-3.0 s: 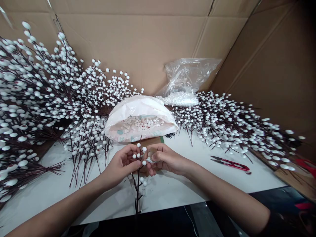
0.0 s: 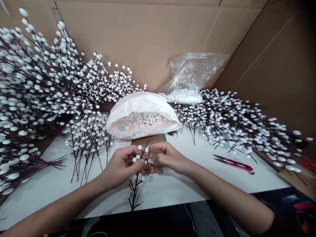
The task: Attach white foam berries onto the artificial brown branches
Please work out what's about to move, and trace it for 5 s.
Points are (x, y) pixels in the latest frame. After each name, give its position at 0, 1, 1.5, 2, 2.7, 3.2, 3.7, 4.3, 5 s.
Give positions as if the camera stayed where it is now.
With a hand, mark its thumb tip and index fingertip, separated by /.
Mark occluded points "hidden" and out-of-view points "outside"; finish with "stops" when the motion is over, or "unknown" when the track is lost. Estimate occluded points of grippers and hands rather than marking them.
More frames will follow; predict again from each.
short thin brown stick: hidden hidden hidden (152, 142) (146, 145) (145, 147) stops
left hand: (146, 160)/(141, 160) (148, 163)/(149, 164) (144, 153)/(139, 154) (140, 145)/(138, 146) (136, 144)/(134, 146) (134, 145)/(132, 147) stops
right hand: (155, 161)/(148, 161) (153, 161)/(148, 164) (156, 146)/(152, 147) (156, 143)/(160, 147) (147, 147)/(147, 148) (145, 148)/(148, 152) (145, 150)/(144, 154) (143, 149)/(141, 152) (144, 148)/(146, 152)

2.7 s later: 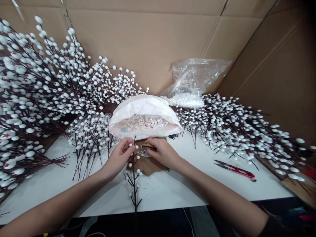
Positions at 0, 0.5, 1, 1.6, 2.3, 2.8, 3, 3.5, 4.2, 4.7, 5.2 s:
short thin brown stick: (147, 147) (145, 149) (143, 151) (143, 150) (144, 149) (147, 148) (143, 152) (145, 150) (145, 143) stops
right hand: (148, 149)/(148, 150) (146, 149)/(149, 153) (145, 152)/(145, 156) (144, 150)/(141, 154) (145, 150)/(146, 153) (147, 151)/(150, 154) (145, 151)/(147, 154) (145, 150)/(149, 153) (147, 137)/(150, 142) (147, 138)/(149, 144) (148, 138)/(150, 145)

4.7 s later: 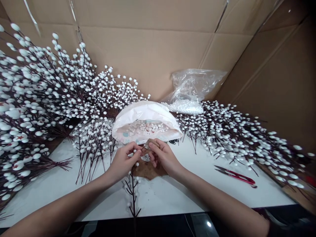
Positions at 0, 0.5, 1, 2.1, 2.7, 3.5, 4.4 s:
right hand: (150, 142)/(151, 149) (150, 143)/(152, 149) (149, 143)/(151, 150) (148, 146)/(150, 152) (149, 143)/(151, 149) (147, 148)/(149, 152) (146, 151)/(148, 152)

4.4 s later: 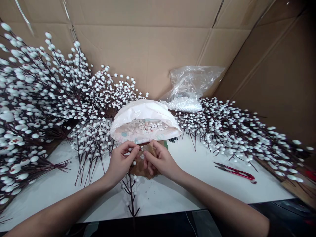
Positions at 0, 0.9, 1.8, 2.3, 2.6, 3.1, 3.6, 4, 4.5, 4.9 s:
short thin brown stick: (143, 151) (151, 150) (150, 153) (148, 153) (148, 152) (148, 149) (146, 148) (145, 148) (146, 147) (150, 148)
right hand: (144, 151)/(147, 152) (153, 151)/(156, 153) (155, 155)/(159, 156) (153, 154)/(153, 157) (152, 153)/(151, 157) (148, 148)/(146, 148) (147, 148)/(145, 148) (145, 149)/(144, 148) (145, 149)/(145, 148) (151, 150)/(148, 148)

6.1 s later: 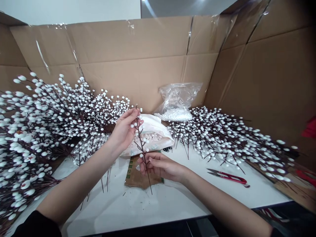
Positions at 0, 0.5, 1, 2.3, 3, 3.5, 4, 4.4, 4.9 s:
brown branch with white berries: (143, 149) (166, 127) (166, 128) (153, 140) (151, 141) stops
left hand: (139, 111)/(138, 112) (140, 124)/(145, 125) unknown
right hand: (149, 159)/(141, 162) (166, 139)/(167, 144) (166, 135)/(169, 138) (154, 147)/(154, 153) (152, 149)/(153, 156) stops

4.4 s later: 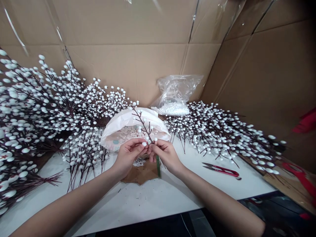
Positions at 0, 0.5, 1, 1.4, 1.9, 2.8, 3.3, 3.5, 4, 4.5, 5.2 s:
brown branch with white berries: (149, 136) (148, 137) (146, 138) (144, 138) (144, 140) (149, 160) (155, 149) (154, 148) (156, 147) (157, 149) (157, 151)
white foam berry: (144, 144) (144, 144) (144, 145) (143, 144) (144, 146) (143, 164) (150, 149) (149, 148) (152, 150) (152, 151) (152, 154)
left hand: (144, 145)/(145, 142) (144, 145)/(144, 142) (144, 146)/(144, 143) (143, 146)/(142, 142) (145, 147)/(144, 144) (151, 159)/(152, 160) (137, 137)/(139, 139) (138, 135)/(141, 136) (142, 135)/(143, 134) (134, 138)/(137, 136) (136, 134)/(136, 136)
right hand: (150, 144)/(150, 152) (149, 145)/(150, 153) (147, 146)/(151, 154) (147, 146)/(152, 153) (147, 147)/(150, 156) (149, 150)/(142, 148) (155, 138)/(155, 142) (154, 138)/(155, 140) (154, 141)/(158, 143) (152, 142)/(156, 144) (152, 143)/(156, 146)

